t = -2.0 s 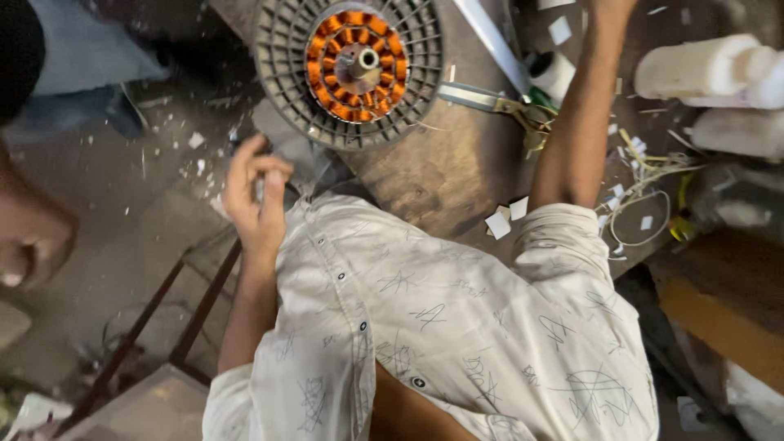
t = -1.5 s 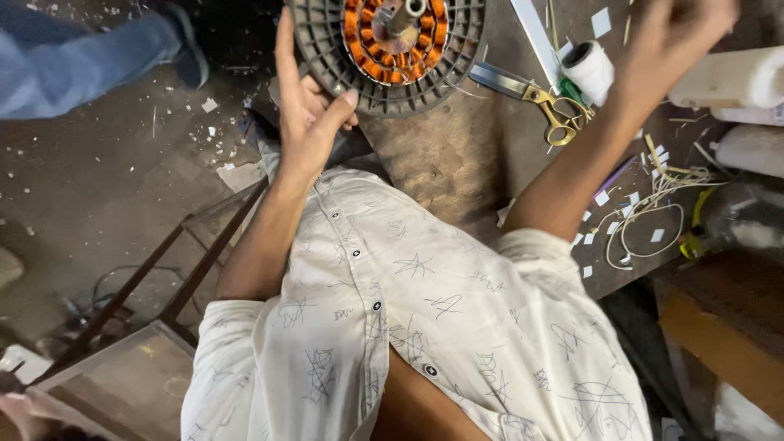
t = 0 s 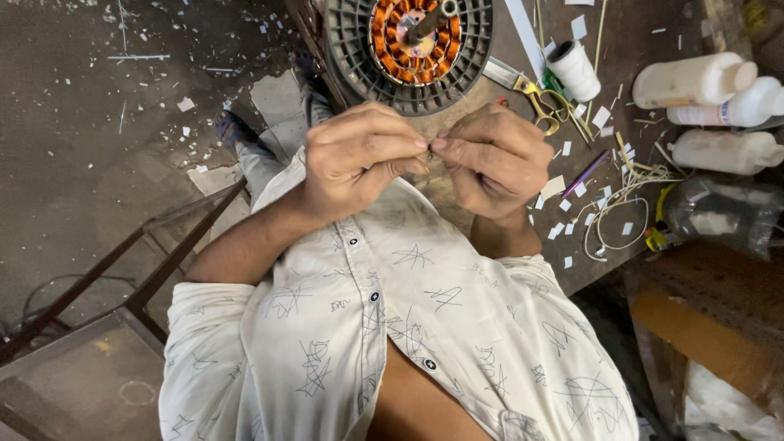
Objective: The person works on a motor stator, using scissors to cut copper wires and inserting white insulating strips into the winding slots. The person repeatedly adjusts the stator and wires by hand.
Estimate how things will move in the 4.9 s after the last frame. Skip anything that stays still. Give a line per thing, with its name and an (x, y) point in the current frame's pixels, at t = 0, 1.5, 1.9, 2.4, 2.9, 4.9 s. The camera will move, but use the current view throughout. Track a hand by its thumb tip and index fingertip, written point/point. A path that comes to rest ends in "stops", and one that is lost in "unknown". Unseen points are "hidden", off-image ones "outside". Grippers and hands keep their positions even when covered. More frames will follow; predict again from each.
copper-wound motor stator with shaft: (414, 37) (430, 95) (430, 92) (431, 88) (432, 84) (402, 181)
left hand: (427, 167)/(422, 147) (433, 229)/(448, 174) (386, 207)/(371, 151) (337, 181)/(323, 157) (335, 171)/(324, 152) (408, 276)/(407, 171)
right hand: (439, 143)/(439, 140) (517, 77)/(492, 70) unknown

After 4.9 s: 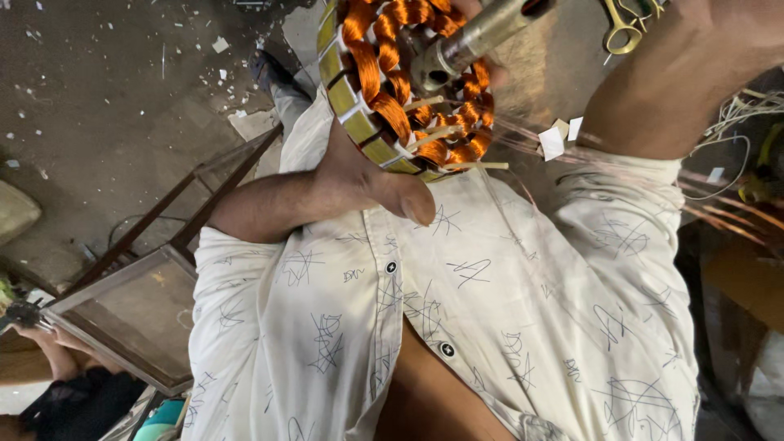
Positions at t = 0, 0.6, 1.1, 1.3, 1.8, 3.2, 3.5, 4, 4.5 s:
copper-wound motor stator with shaft: (410, 83) (386, 79) (360, 77) (328, 69) (107, 30) (98, 76) (97, 75) (219, 66) (312, 47)
gold-handled scissors: (625, 25) (625, 25) (585, 50) outside (518, 13) hidden (240, 102) (553, 84) (564, 175)
left hand: (416, 219)/(422, 72) (395, 185)/(429, 49) (398, 188)/(393, 54) (395, 171)/outside (312, 109)/outside (277, 81)/outside (290, 100)/outside (281, 188)/outside (314, 155)/outside

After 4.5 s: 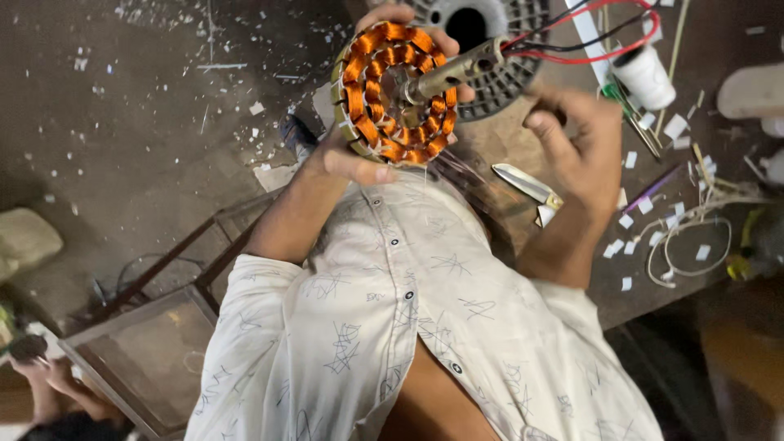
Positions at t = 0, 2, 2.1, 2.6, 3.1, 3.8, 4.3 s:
copper-wound motor stator with shaft: (396, 93) (489, 64) (491, 70) (480, 58) (465, 57) (471, 67) (480, 67)
left hand: (387, 166)/(403, 16) (476, 60)/(479, 48) (476, 59)/(476, 50) (465, 109)/(460, 51) (456, 97)/outside (468, 106)/(456, 17) unknown

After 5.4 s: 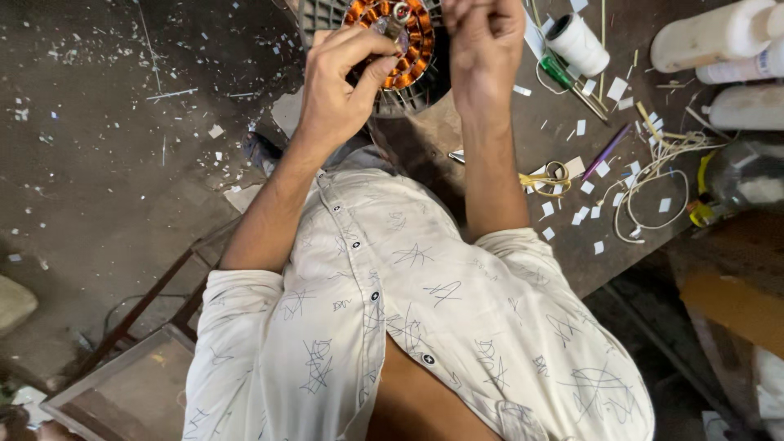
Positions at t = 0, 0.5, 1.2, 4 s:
copper-wound motor stator with shaft: (392, 39) (392, 41) (390, 59) (386, 49)
left hand: (396, 58)/(392, 53) (402, 63)/(391, 54) (393, 72)/(388, 71) (326, 29)/(319, 28)
right hand: (449, 22)/(458, 26) (399, 71)/(412, 60) (411, 73)/(417, 66) (432, 71)/(439, 69)

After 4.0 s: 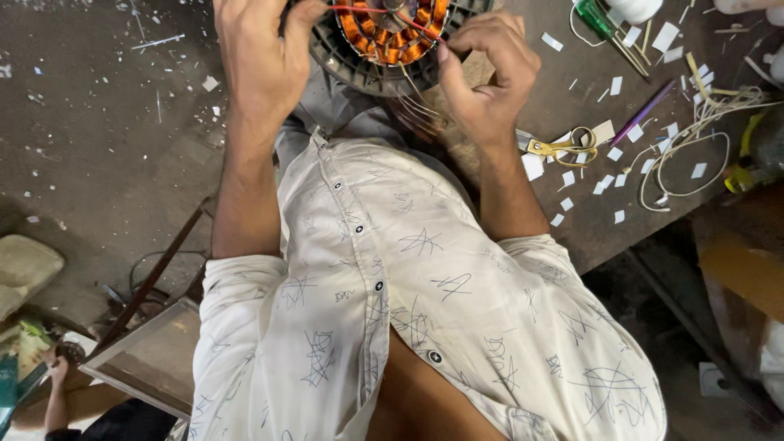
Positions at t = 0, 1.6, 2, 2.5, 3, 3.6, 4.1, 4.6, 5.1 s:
copper-wound motor stator with shaft: (391, 18) outside outside outside stops
dark ribbed plastic spool: (394, 34) outside outside outside stops
gold-handled scissors: (539, 146) (539, 146) (539, 146) (539, 146) (531, 163) (483, 166) (490, 199) (446, 163) (418, 142)
long cream insulating sleeve: hidden hidden (429, 22) (382, 46) (380, 75) (351, 126) (342, 131) (370, 116) (377, 105)
left hand: (315, 5)/(305, 2) (412, 85)/outside (399, 1)/outside (374, 70)/(388, 64) (370, 95)/(375, 98) (358, 111)/(366, 121) (340, 119)/(347, 126) (366, 112)/(376, 120) (367, 110)/(377, 119)

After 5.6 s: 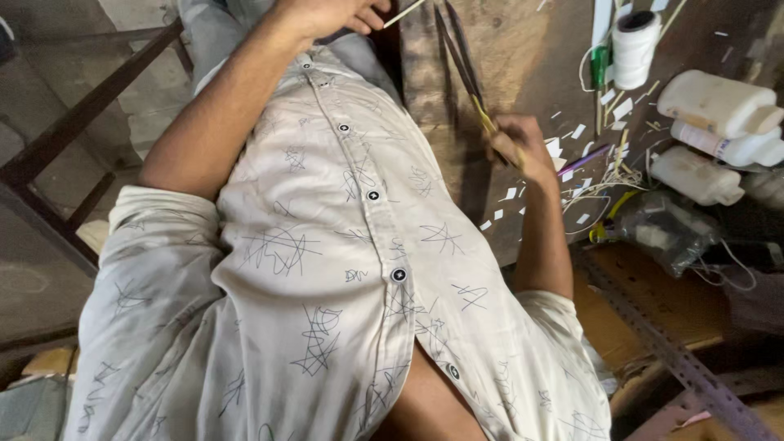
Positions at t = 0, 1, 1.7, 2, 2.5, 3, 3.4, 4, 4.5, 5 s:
gold-handled scissors: (478, 104) (417, 75) (481, 93) (420, 68) (436, 94) (407, 78) (414, 88) (437, 67) (426, 87) (432, 87)
long cream insulating sleeve: (405, 12) outside outside outside outside outside outside outside outside outside
bunch of short cream sleeve pieces: hidden hidden hidden hidden hidden (366, 36) (364, 36) outside (365, 23) (401, 40)
left hand: outside/(401, 0) (377, 33)/(382, 27) outside outside (380, 31)/(388, 30) (360, 42)/(373, 37) (352, 39)/(365, 36) (363, 3)/outside (358, 31)/(369, 22) (393, 45)/(407, 37)
right hand: (490, 141)/(486, 144) (434, 117)/(437, 113) (486, 116)/(489, 122) (435, 86)/(442, 93) (457, 110)/(457, 121) (431, 122)/(430, 119) (422, 133)/(440, 132) (436, 102)/(449, 111) (430, 118)/(439, 119) (417, 127)/(441, 132)

